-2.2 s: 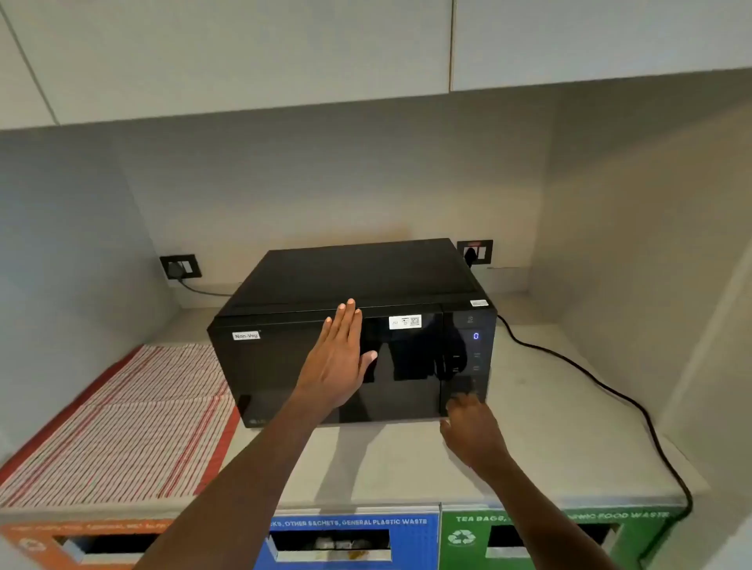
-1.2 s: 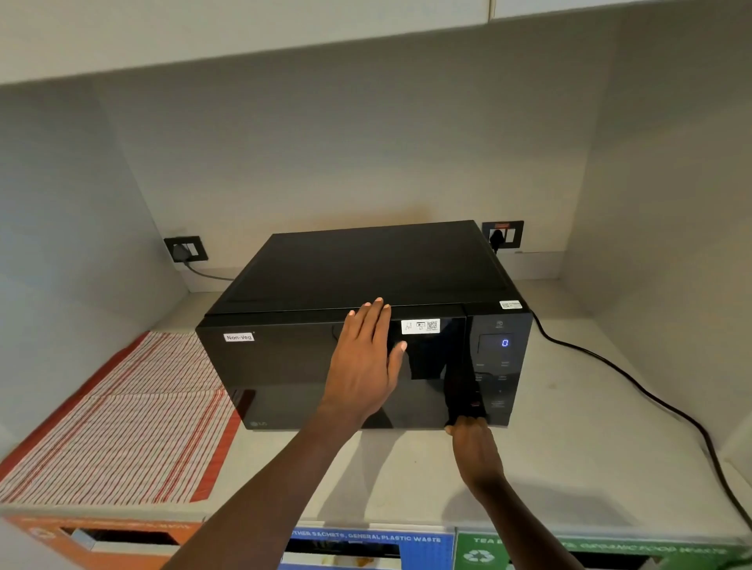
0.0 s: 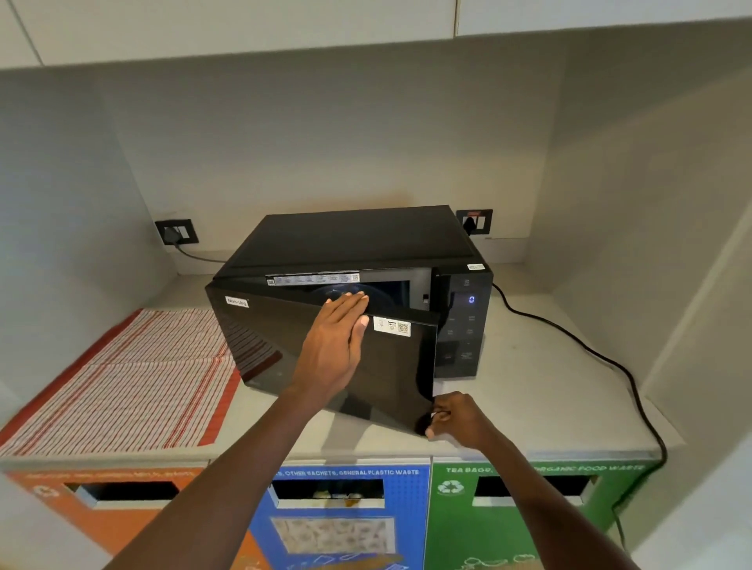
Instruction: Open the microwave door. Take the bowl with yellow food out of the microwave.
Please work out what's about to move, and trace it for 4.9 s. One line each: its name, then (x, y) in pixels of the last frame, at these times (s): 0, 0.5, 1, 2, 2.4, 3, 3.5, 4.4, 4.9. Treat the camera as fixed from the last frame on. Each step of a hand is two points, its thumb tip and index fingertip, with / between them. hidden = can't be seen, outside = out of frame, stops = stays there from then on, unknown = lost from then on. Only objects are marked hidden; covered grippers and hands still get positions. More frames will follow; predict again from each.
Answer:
black microwave door: (323, 358) (299, 395) (247, 421) (195, 424) (193, 428) (163, 438) stops
left hand: (361, 317)/(363, 298) (308, 371)/(314, 335) (218, 421)/(223, 381) (91, 454)/(110, 410) (141, 430)/(132, 414) (270, 352)/(258, 370) (297, 337)/(302, 344) (316, 305)/(320, 318) (315, 318)/(317, 320)
right hand: (434, 440)/(428, 425) (391, 518)/(394, 501) outside outside (208, 535)/(215, 565) (356, 393)/(357, 412) (373, 338)/(374, 349) (351, 304)/(352, 319) (350, 315)/(353, 325)

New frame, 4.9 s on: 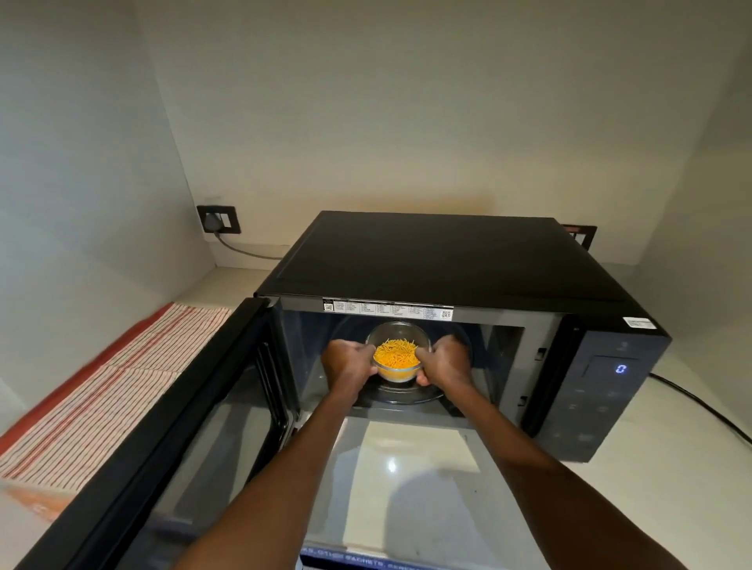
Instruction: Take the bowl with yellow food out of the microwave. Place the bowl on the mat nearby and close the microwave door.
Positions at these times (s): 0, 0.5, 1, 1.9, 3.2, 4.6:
glass bowl of yellow food: (397, 354) (397, 396) (361, 388) (78, 340) (117, 339) (165, 383)
left hand: (374, 350)/(376, 354) (369, 392)/(361, 398) (320, 375)/(308, 386) (3, 317)/outside (61, 325)/(57, 342) (123, 376)/(109, 378)
right hand: (419, 352)/(423, 366) (422, 390)/(434, 405) (399, 369)/(410, 392) (134, 320)/(122, 347) (140, 335)/(138, 335) (172, 384)/(182, 381)

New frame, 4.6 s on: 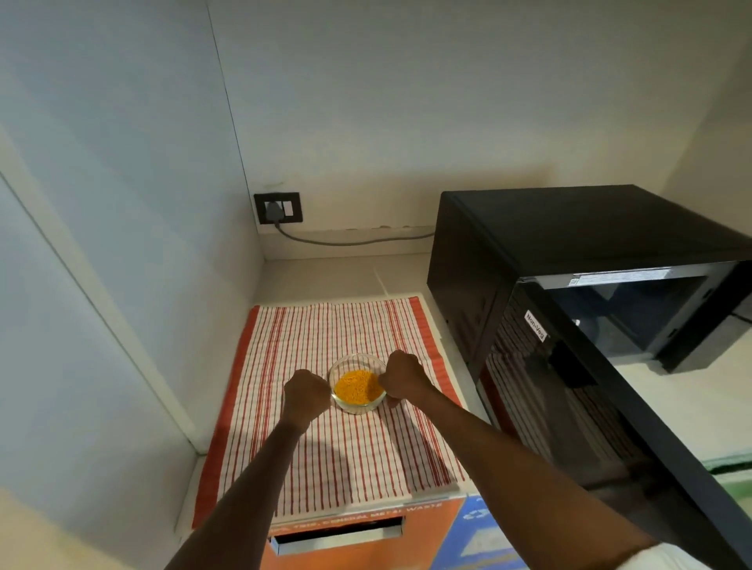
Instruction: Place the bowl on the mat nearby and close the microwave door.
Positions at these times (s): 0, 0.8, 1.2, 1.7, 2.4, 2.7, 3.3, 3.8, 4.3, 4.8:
black microwave door: (593, 441) (593, 441) (593, 441) (610, 488) (696, 433) (678, 391) (652, 356) (637, 342) (631, 337) (632, 335)
left hand: (319, 388)/(321, 392) (375, 334)/(370, 313) (505, 356)/(487, 321) (600, 399)/(587, 357) (659, 357)/(659, 328) (653, 331)/(653, 304) (641, 308)/(639, 277) (616, 304)/(620, 262) (610, 302)/(616, 259) (602, 305)/(608, 262)
right hand: (380, 384)/(387, 378) (445, 298)/(446, 297) (530, 312)/(533, 308) (618, 385)/(621, 385) (710, 363)/(687, 351) outside/(740, 330) outside outside/(751, 262) (747, 293)/(737, 252) (745, 294)/(742, 252)

